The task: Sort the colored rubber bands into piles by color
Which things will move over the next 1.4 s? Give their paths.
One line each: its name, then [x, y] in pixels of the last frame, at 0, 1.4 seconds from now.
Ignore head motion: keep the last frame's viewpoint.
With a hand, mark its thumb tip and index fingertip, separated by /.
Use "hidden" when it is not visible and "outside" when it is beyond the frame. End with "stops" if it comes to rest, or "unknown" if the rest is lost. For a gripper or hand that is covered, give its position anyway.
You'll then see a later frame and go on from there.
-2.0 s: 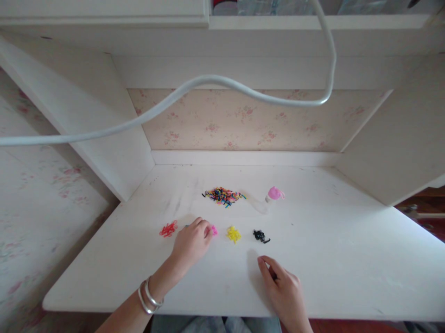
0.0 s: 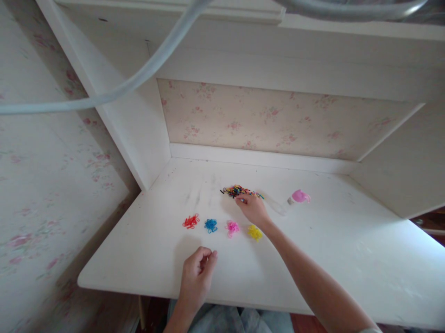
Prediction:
left hand: [216, 254]/[211, 266] [229, 197]/[229, 196]
right hand: [238, 199]/[235, 201] [268, 255]/[260, 255]

